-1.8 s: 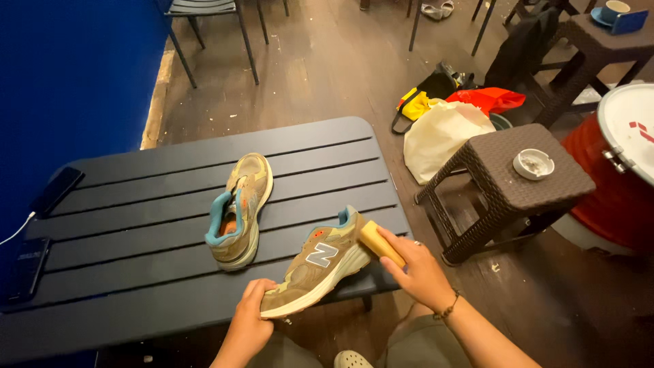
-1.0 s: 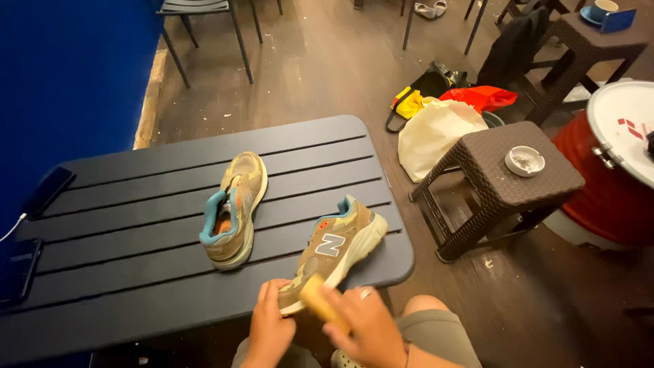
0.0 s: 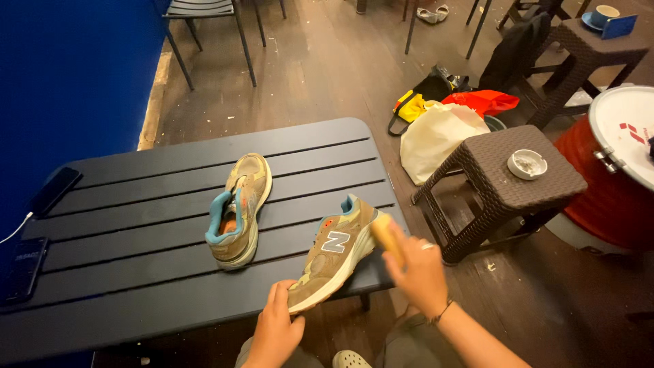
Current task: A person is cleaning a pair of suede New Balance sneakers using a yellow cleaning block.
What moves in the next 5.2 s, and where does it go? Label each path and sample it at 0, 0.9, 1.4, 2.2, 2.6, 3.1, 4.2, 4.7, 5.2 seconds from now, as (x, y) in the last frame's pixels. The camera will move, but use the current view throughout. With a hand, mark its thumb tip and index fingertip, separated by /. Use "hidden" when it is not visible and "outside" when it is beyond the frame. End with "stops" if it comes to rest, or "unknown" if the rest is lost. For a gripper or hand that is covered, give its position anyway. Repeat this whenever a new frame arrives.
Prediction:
tan suede New Balance sneaker: (334, 255) (335, 251) (333, 253) (345, 275) (328, 252) (339, 271) (345, 281) stops
yellow wooden cleaning brush: (387, 238) (322, 317) (362, 268) (413, 220) (400, 224) (371, 245) (364, 246) (373, 218) (344, 247)
left hand: (294, 320)/(297, 289) (297, 317)/(297, 288) (292, 320)/(295, 288) (316, 325)/(284, 270) (301, 301)/(287, 269) (308, 322)/(301, 274) outside unknown
right hand: (385, 259)/(387, 228) (325, 336)/(321, 298) (367, 285)/(358, 255) (413, 227)/(420, 209) (406, 232)/(415, 207) (375, 261)/(380, 231) (368, 258)/(361, 225) (371, 233)/(367, 204) (351, 256)/(343, 225)

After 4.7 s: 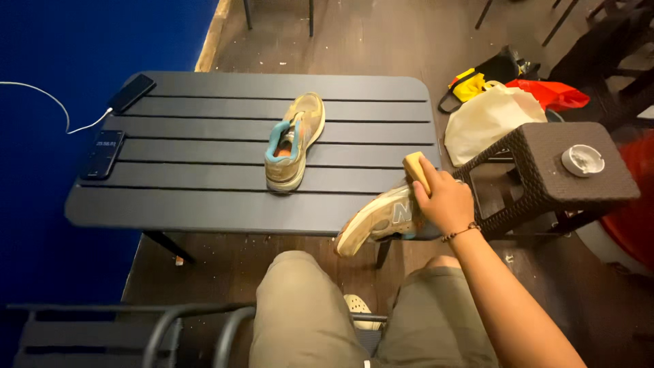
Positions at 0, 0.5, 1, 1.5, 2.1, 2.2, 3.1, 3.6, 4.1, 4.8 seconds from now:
tan suede New Balance sneaker: (383, 218) (383, 218) (383, 218) (383, 218) (377, 220) (369, 224) (382, 220) (376, 220) (378, 219) (375, 225)
yellow wooden cleaning brush: (418, 173) (385, 192) (404, 180) (422, 183) (409, 191) (395, 199) (434, 194) (423, 200) (437, 192) (428, 191)
right hand: (413, 186)/(415, 160) (391, 202)/(388, 173) (406, 194)/(404, 168) (418, 198)/(423, 170) (418, 206)/(406, 180) (384, 217)/(390, 186) (421, 210)/(432, 190) (402, 215)/(421, 192) (413, 211)/(433, 189) (404, 210)/(421, 184)

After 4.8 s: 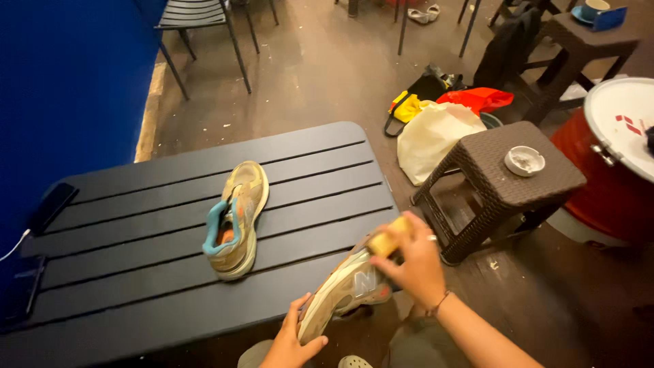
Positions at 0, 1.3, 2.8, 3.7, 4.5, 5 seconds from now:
tan suede New Balance sneaker: (345, 286) (314, 276) (325, 176) stops
tan suede New Balance sneaker: (236, 220) (236, 220) (236, 220) (289, 253) (343, 260) (344, 274)
yellow wooden cleaning brush: (388, 238) (394, 290) (285, 240) (321, 309) (333, 346) (402, 256)
left hand: (325, 337)/(311, 295) (271, 303)/(283, 316) (283, 294)/(285, 289) (323, 330)/(313, 309) (328, 337)/(296, 288) (330, 340)/(282, 275)
right hand: (370, 264)/(380, 232) (376, 291)/(372, 244) (270, 228)/(273, 197) (294, 284)/(296, 266) (306, 317)/(324, 298) (401, 261)/(394, 248)

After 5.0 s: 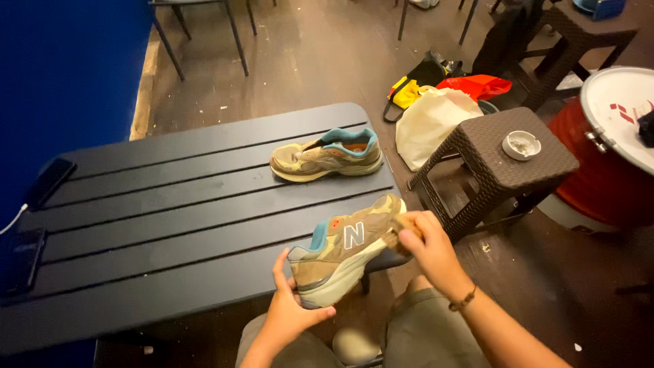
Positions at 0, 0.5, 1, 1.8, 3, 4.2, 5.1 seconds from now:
tan suede New Balance sneaker: (344, 250) (340, 247) (352, 253) (342, 249) (332, 246) (339, 258) (329, 259)
yellow wooden cleaning brush: (403, 231) (379, 253) (377, 255) (365, 256) (370, 251) (376, 250) (387, 238)
left hand: (332, 309)/(285, 249) (339, 304)/(277, 259) (350, 317)/(292, 263) (347, 308)/(287, 265) (332, 303)/(278, 263) (315, 310)/(275, 248) (297, 310)/(267, 247)
right hand: (403, 235)/(395, 223) (363, 274)/(369, 243) (357, 277)/(363, 247) (344, 291)/(352, 250) (367, 269)/(361, 240) (376, 267)/(365, 238) (380, 262)/(375, 234)

